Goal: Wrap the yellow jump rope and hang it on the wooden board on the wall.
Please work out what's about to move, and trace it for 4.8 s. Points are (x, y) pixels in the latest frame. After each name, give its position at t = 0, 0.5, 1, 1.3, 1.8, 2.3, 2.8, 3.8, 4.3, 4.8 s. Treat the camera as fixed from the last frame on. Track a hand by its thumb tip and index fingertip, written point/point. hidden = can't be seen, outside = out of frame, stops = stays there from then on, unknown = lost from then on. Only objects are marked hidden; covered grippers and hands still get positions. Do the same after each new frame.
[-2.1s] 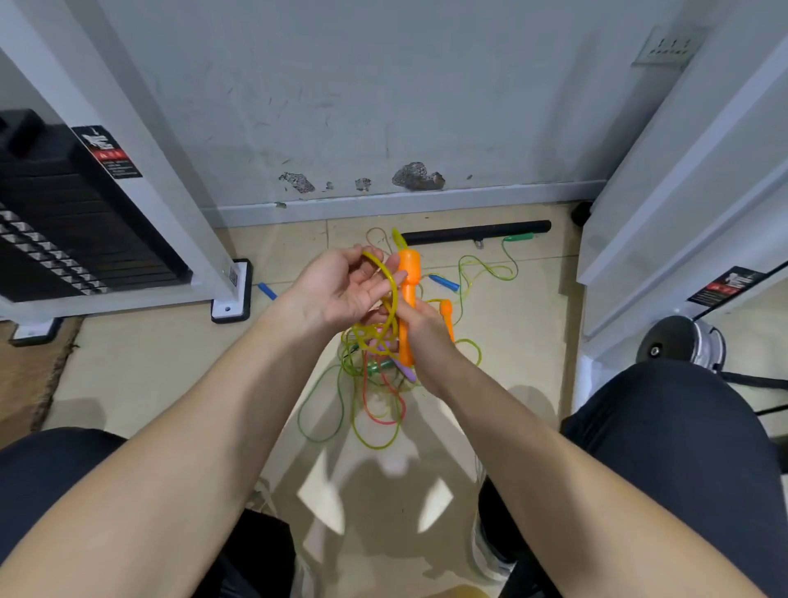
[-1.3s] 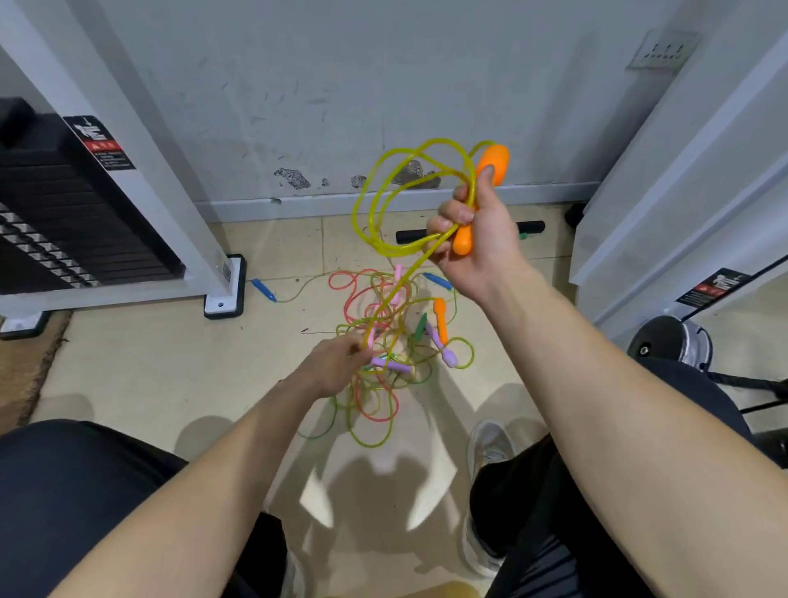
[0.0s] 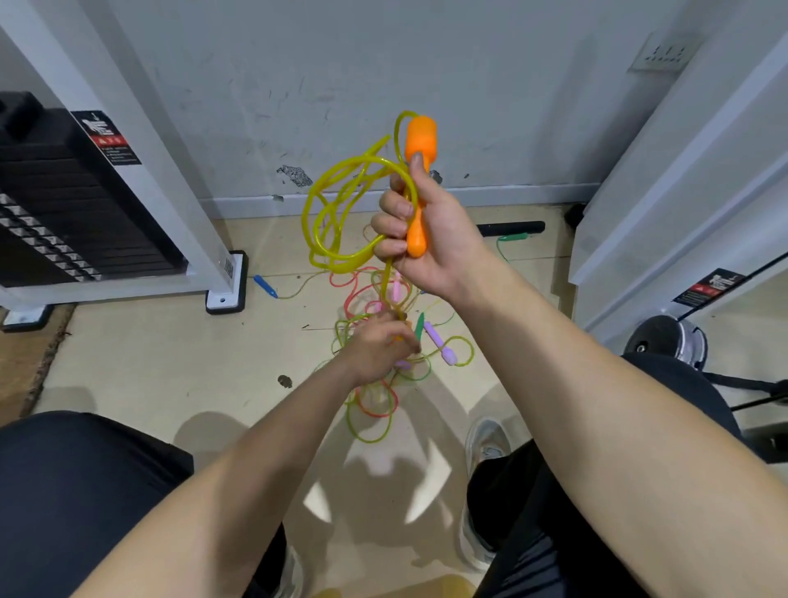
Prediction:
yellow jump rope with orange handles: (388, 210) (427, 280) (364, 322) (366, 310) (388, 281) (401, 345) (363, 336) (357, 336) (369, 331) (383, 341)
left hand: (415, 347)/(421, 348) (364, 305)/(352, 305) (335, 262)/(330, 253) (321, 252)/(336, 257) (372, 369)/(361, 348) (315, 316)/(319, 312) (344, 292)/(376, 309) (371, 310)/(387, 318) (372, 286)/(391, 321) (373, 327)/(397, 313)
right hand: (412, 159)/(402, 192) (440, 233)/(440, 253) (357, 300)/(348, 314) (359, 288)/(356, 290) (400, 238)/(406, 250) (428, 290)/(435, 302) (370, 314)/(365, 344) (385, 302)/(368, 300) (385, 286)/(408, 306) (380, 290)/(387, 295)

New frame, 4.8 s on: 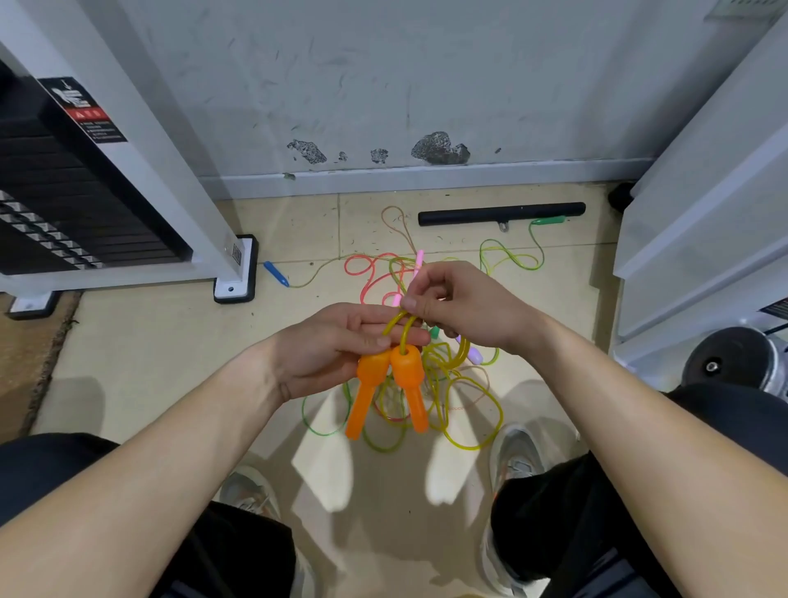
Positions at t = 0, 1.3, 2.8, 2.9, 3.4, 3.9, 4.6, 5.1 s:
yellow jump rope with orange handles: (404, 364) (383, 351) (373, 303) (372, 303) (362, 286) (348, 289) (388, 346) (404, 352)
left hand: (391, 348)/(420, 327) (355, 295)/(377, 304) (365, 281)/(377, 259) (363, 279)/(374, 268) (327, 251)/(335, 252) (321, 263)/(324, 253) (373, 330)/(392, 299) (402, 333)/(403, 289)
right hand: (400, 301)/(409, 307) (391, 317)/(376, 300) (384, 316)/(381, 297) (382, 317)/(378, 302) (365, 337)/(353, 291) (403, 315)/(401, 327) (396, 343)/(402, 351) (403, 334)/(422, 340)

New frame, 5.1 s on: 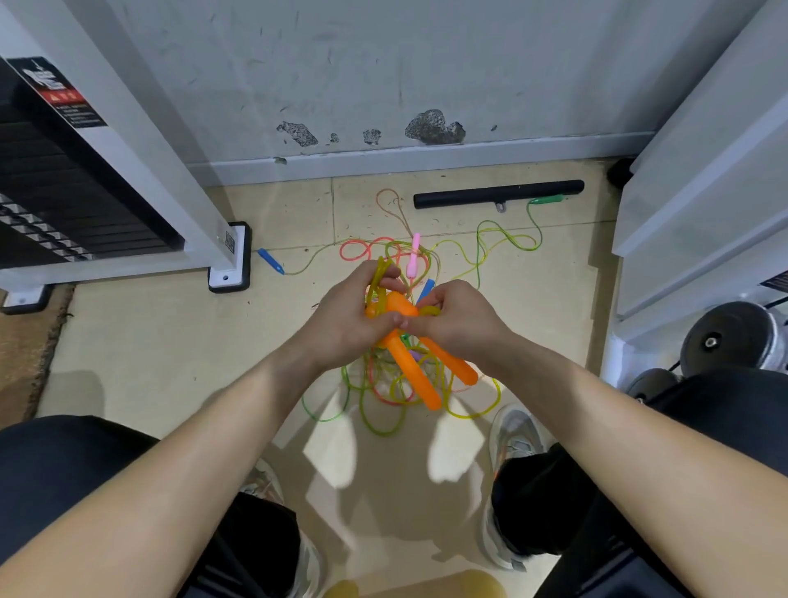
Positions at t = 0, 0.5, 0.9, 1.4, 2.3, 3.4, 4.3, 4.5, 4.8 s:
yellow jump rope with orange handles: (400, 335) (387, 330) (388, 303) (365, 268) (388, 310) (388, 288) (379, 337) (379, 299) (378, 274)
left hand: (397, 316)/(397, 271) (387, 292)/(369, 256) (374, 276)/(360, 237) (347, 251)/(318, 253) (380, 297)/(366, 253) (384, 269)/(338, 268) (380, 329)/(373, 264) (377, 291)/(347, 239) (373, 268)/(337, 265)
right hand: (399, 317)/(418, 322) (409, 297)/(400, 283) (410, 284)/(407, 306) (367, 308)/(364, 275) (412, 311)/(450, 325) (390, 319)/(378, 282) (408, 317)/(435, 333) (403, 308)/(382, 296) (385, 304)/(375, 259)

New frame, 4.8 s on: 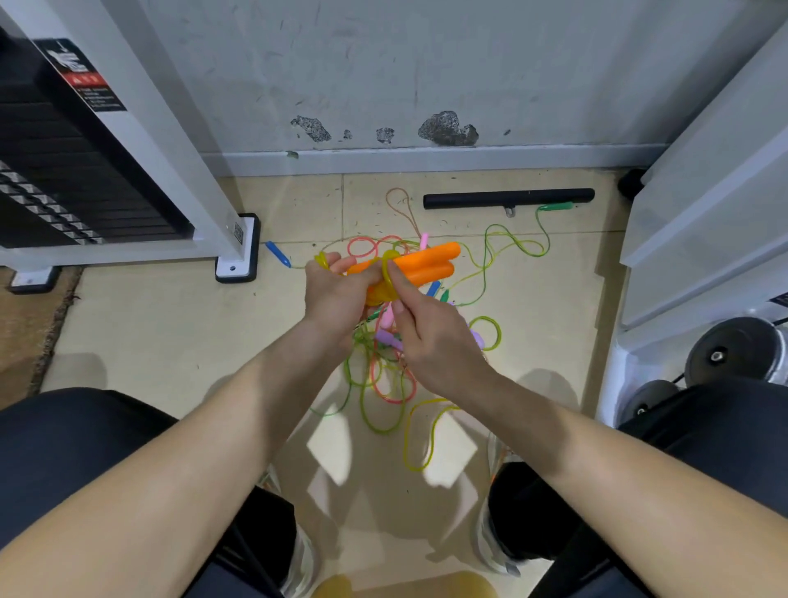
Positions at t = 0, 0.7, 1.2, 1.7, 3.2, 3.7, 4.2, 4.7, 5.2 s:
yellow jump rope with orange handles: (389, 271) (362, 261) (390, 319) (391, 272) (397, 339) (385, 291) (380, 297) (365, 283) (379, 322)
left hand: (384, 265)/(348, 260) (358, 245)/(354, 249) (399, 320)/(382, 256) (397, 266)/(347, 228) (408, 354)/(397, 279) (385, 274)/(336, 273) (393, 266)/(333, 279) (364, 259)/(356, 273) (387, 305)/(359, 267)
right hand: (396, 301)/(387, 255) (400, 314)/(414, 345) (430, 321)/(423, 332) (406, 292)/(403, 276) (416, 343)/(464, 345) (397, 311)/(388, 276) (396, 326)/(385, 291) (407, 325)/(418, 348) (433, 330)/(423, 342)

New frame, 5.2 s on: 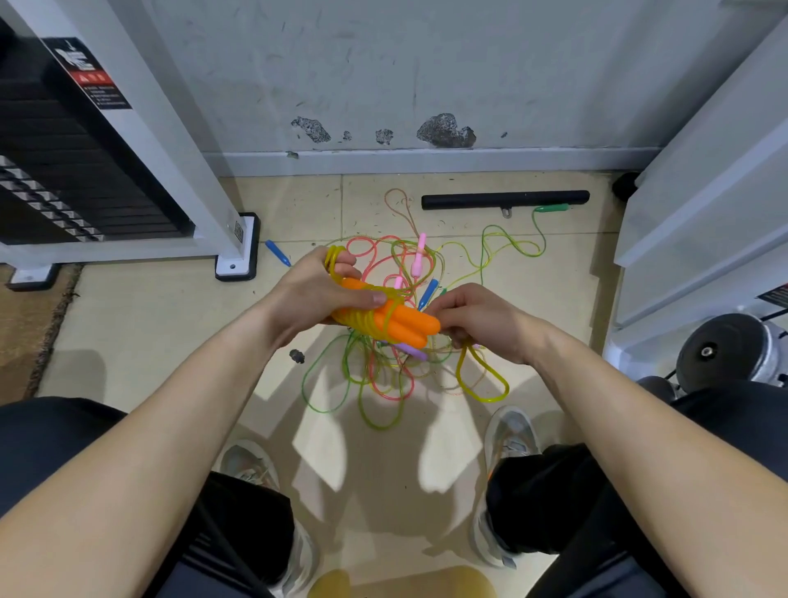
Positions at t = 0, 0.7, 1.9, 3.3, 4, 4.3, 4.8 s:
yellow jump rope with orange handles: (379, 316) (382, 281) (380, 282) (395, 325) (386, 329) (381, 331) (379, 321)
left hand: (388, 298)/(359, 262) (400, 272)/(337, 236) (375, 263)/(343, 248) (416, 366)/(405, 261) (390, 384)/(380, 264) (372, 364)/(375, 279) (385, 349)/(374, 269)
right hand: (432, 323)/(421, 336) (407, 293)/(407, 277) (417, 288)/(434, 289) (416, 356)/(424, 363) (406, 359)/(411, 368) (403, 357)/(407, 367) (401, 342)/(406, 336)

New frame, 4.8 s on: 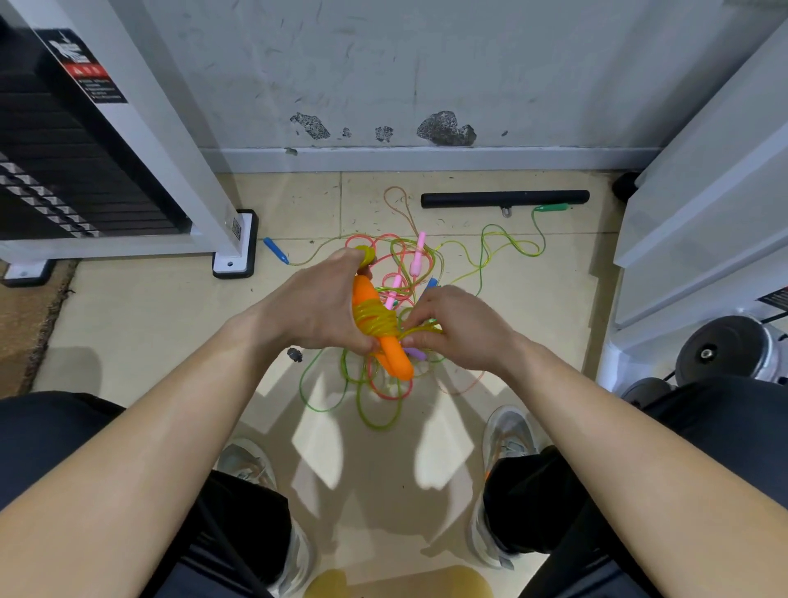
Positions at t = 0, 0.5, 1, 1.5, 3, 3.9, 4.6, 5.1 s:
yellow jump rope with orange handles: (378, 321) (380, 305) (425, 323) (416, 322) (426, 352) (430, 341) (397, 314) (394, 319)
left hand: (384, 350)/(374, 268) (389, 332)/(369, 244) (439, 345)/(424, 260) (368, 234)/(401, 240) (389, 297)/(400, 289) (396, 293)/(407, 283) (389, 266)/(398, 255) (378, 265)/(386, 259)
right hand: (400, 342)/(405, 336) (407, 327)/(406, 336) (445, 244)/(423, 274) (442, 241)/(416, 259) (401, 285)/(385, 261) (408, 280)/(409, 280) (418, 277)/(400, 264) (405, 290)/(403, 285)

